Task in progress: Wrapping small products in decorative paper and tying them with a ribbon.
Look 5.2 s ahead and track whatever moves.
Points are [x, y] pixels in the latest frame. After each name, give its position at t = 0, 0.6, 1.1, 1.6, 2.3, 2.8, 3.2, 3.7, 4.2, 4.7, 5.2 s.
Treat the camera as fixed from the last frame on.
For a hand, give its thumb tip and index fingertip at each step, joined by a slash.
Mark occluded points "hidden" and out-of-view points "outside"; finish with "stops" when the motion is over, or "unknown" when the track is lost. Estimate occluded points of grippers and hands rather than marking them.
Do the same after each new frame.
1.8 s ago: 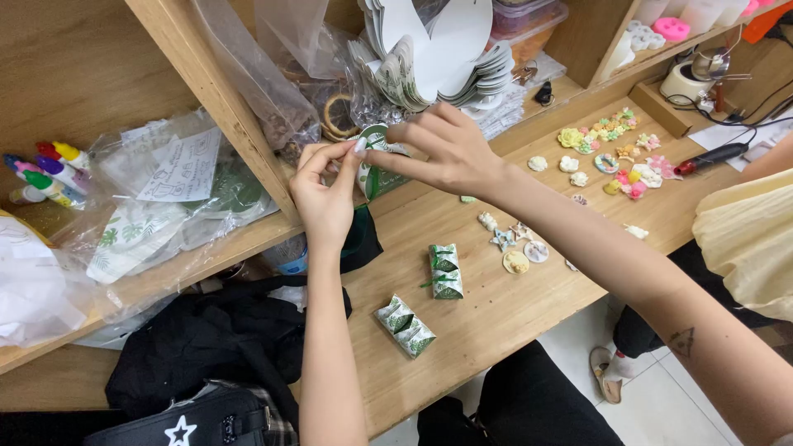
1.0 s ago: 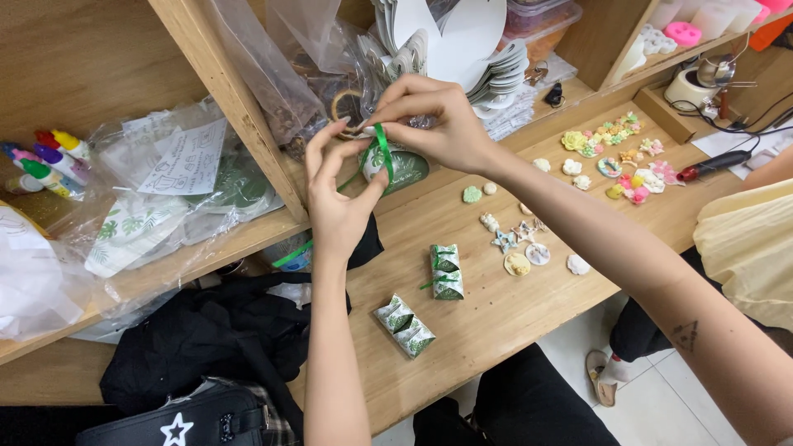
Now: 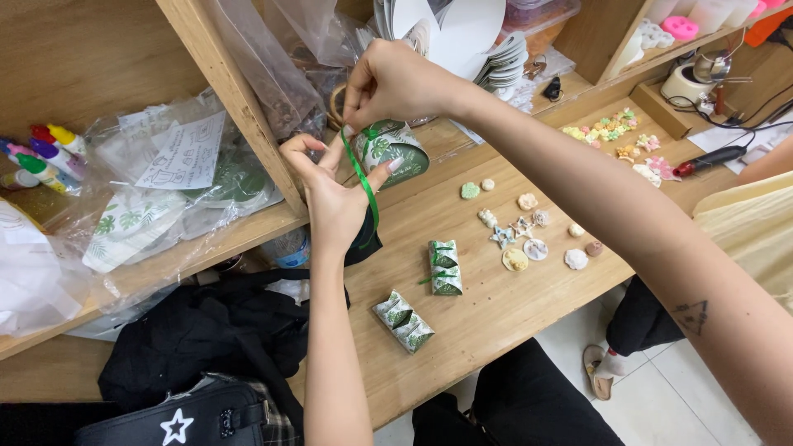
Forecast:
green leaf-patterned paper gift box: [394, 154] [398, 160] [396, 168] [390, 162] [391, 166] [392, 165] [389, 162] [386, 161] [378, 162] [384, 161] [389, 161]
green satin ribbon: [363, 180] [365, 177] [364, 162] [372, 134] [392, 143] [414, 183] [415, 196] [386, 184] [396, 196] [400, 183] [395, 178]
left hand: [391, 162]/[329, 146] [370, 152]/[362, 136] [364, 150]/[361, 142] [363, 146]/[357, 142] [364, 148]/[357, 146] [364, 149]/[360, 147] [366, 149]/[360, 147] [360, 146]/[353, 145] stops
right hand: [356, 123]/[350, 113] [362, 120]/[359, 115] [354, 120]/[357, 116] [412, 89]/[424, 88] [416, 153]/[419, 141] [409, 123]/[400, 123] [460, 200]/[450, 213] [448, 198]/[456, 180] [386, 150]/[392, 138] [390, 149]/[413, 156] [421, 129]/[389, 122]

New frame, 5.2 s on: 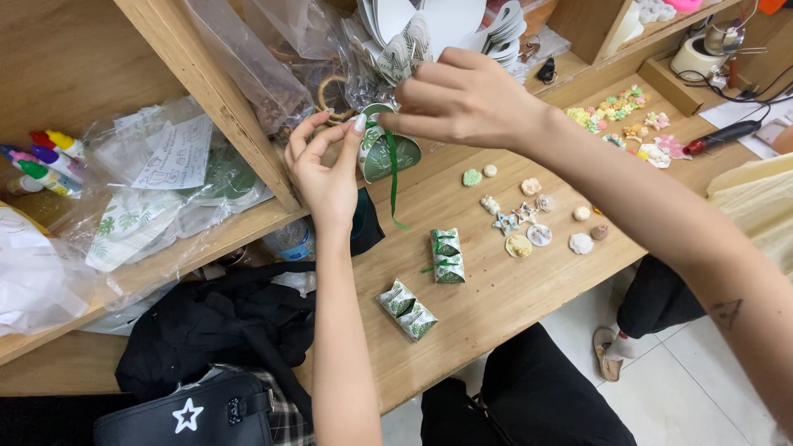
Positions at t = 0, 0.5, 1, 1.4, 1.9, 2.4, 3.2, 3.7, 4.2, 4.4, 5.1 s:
green leaf-patterned paper gift box: [388, 146] [388, 146] [391, 145] [394, 146] [398, 147] [397, 149] [397, 159] [401, 160] [399, 152] stops
green satin ribbon: [393, 164] [405, 170] [391, 157] [352, 134] [366, 148] [369, 142] [363, 141] [376, 126] [435, 89] [408, 94] [404, 109]
left hand: [360, 128]/[354, 126] [363, 128]/[356, 124] [363, 132]/[358, 126] [369, 136]/[365, 126] [370, 140]/[352, 126] [368, 144]/[354, 126] [376, 134]/[368, 129] [374, 143]/[370, 138] [371, 136]/[368, 135] [372, 132]/[368, 131] [377, 133]/[372, 129]
right hand: [419, 111]/[384, 104] [417, 128]/[384, 122] [385, 100]/[375, 92] [352, 105]/[341, 97] [360, 102]/[350, 92] [358, 103]/[348, 94] [350, 107]/[348, 92] [361, 62]/[371, 37] outside [499, 71]/[439, 87] [469, 71]/[424, 90]

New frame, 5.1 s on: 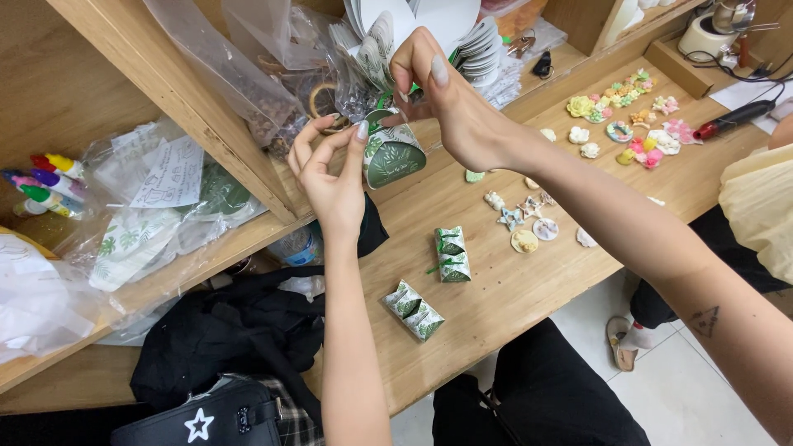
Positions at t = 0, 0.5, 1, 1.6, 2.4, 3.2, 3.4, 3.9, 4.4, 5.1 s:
green leaf-patterned paper gift box: [392, 151] [391, 151] [392, 154] [380, 143] [368, 147] [370, 149] stops
green satin ribbon: [382, 109] [374, 116] [373, 134] [369, 176] [363, 171] [379, 171] [376, 158] [347, 153] [348, 159] [352, 151]
left hand: [365, 133]/[359, 129] [365, 133]/[360, 131] [363, 134]/[358, 131] [349, 128]/[345, 127] [337, 129]/[334, 129] [341, 132]/[336, 129] [342, 133]/[337, 131] [342, 141]/[338, 133] [341, 144]/[335, 136] [340, 140]/[327, 130]
right hand: [442, 68]/[404, 88] [411, 71]/[389, 94] [410, 101]/[388, 103] outside/[537, 417] [412, 194]/[418, 186] [383, 139]/[372, 129] [378, 114]/[368, 105] [332, 99]/[323, 91] [329, 108]/[319, 97] [326, 109]/[316, 99]

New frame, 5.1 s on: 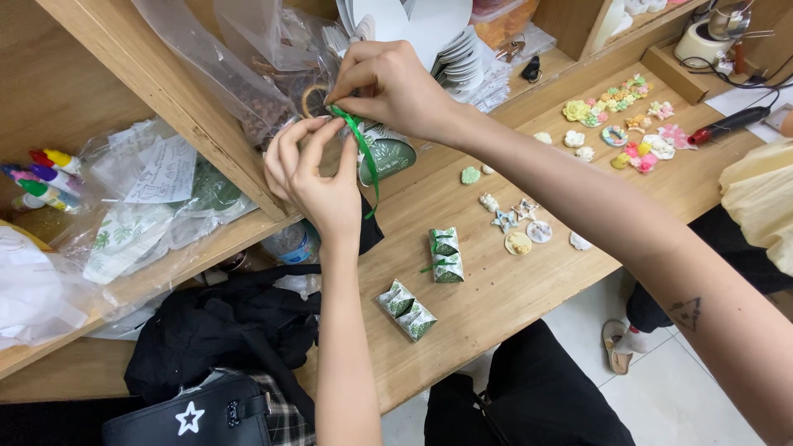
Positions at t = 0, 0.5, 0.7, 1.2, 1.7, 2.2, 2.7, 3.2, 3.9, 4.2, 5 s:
green leaf-patterned paper gift box: [385, 151] [383, 155] [386, 155] [384, 153] [380, 151] [382, 151] [376, 148] [367, 148] [370, 154] [366, 154] [376, 157]
green satin ribbon: [365, 149] [357, 152] [357, 151] [368, 77] [374, 106] [373, 106] [377, 125] [368, 137] [361, 210] [360, 197] [376, 159]
right hand: [341, 106]/[331, 96] [335, 104]/[327, 94] [334, 106]/[327, 95] [357, 14]/outside [412, 39]/[399, 73] [394, 58]/[383, 88] [413, 131]/[402, 150] [378, 176]/[390, 157] [396, 167]/[384, 143] [381, 155]/[369, 139] [373, 111]/[363, 102]

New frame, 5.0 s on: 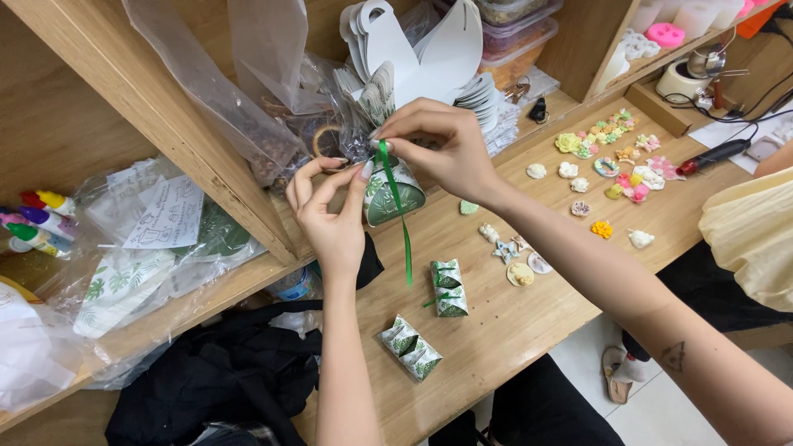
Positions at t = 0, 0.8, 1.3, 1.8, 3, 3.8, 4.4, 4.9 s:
green leaf-patterned paper gift box: [392, 190] [395, 188] [393, 190] [392, 186] [386, 182] [378, 175] stops
green satin ribbon: [395, 192] [374, 187] [368, 183] [366, 162] [376, 167] [375, 183] [379, 211] [393, 197]
left hand: [367, 173]/[360, 167] [368, 175]/[365, 168] [367, 177]/[363, 168] [365, 168]/[360, 166] [361, 160]/[353, 159] [354, 158]/[347, 157] stops
right hand: [391, 145]/[381, 137] [375, 148]/[367, 135] [371, 147]/[373, 138] [366, 116]/[375, 99] [436, 81]/[393, 119] [414, 197]/[399, 180] [389, 185]/[369, 182] [393, 182]/[388, 173]

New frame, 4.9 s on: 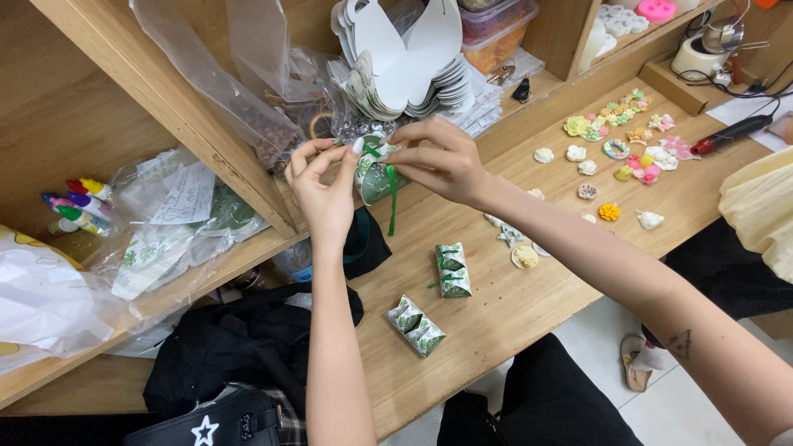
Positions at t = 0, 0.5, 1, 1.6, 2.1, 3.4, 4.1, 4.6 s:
green leaf-patterned paper gift box: [379, 171] [385, 172] [386, 172] [385, 172] [387, 171] [387, 175] [459, 325] [494, 420]
green satin ribbon: [392, 186] [377, 155] [366, 155] [374, 162] [369, 147] [374, 143] [446, 330] [490, 422]
left hand: [358, 153]/[351, 150] [364, 155]/[358, 149] [363, 153]/[358, 149] [364, 153]/[358, 143] [365, 150]/[361, 145] [360, 147]/[355, 144] [427, 299]/[426, 298] [474, 385]/[475, 386]
right hand: [392, 171]/[386, 162] [376, 121]/[368, 115] [360, 120]/[354, 109] [362, 125]/[357, 115] [361, 114]/[359, 104] [413, 83]/[379, 125] [569, 366]/[563, 354] [512, 398]/[491, 396]

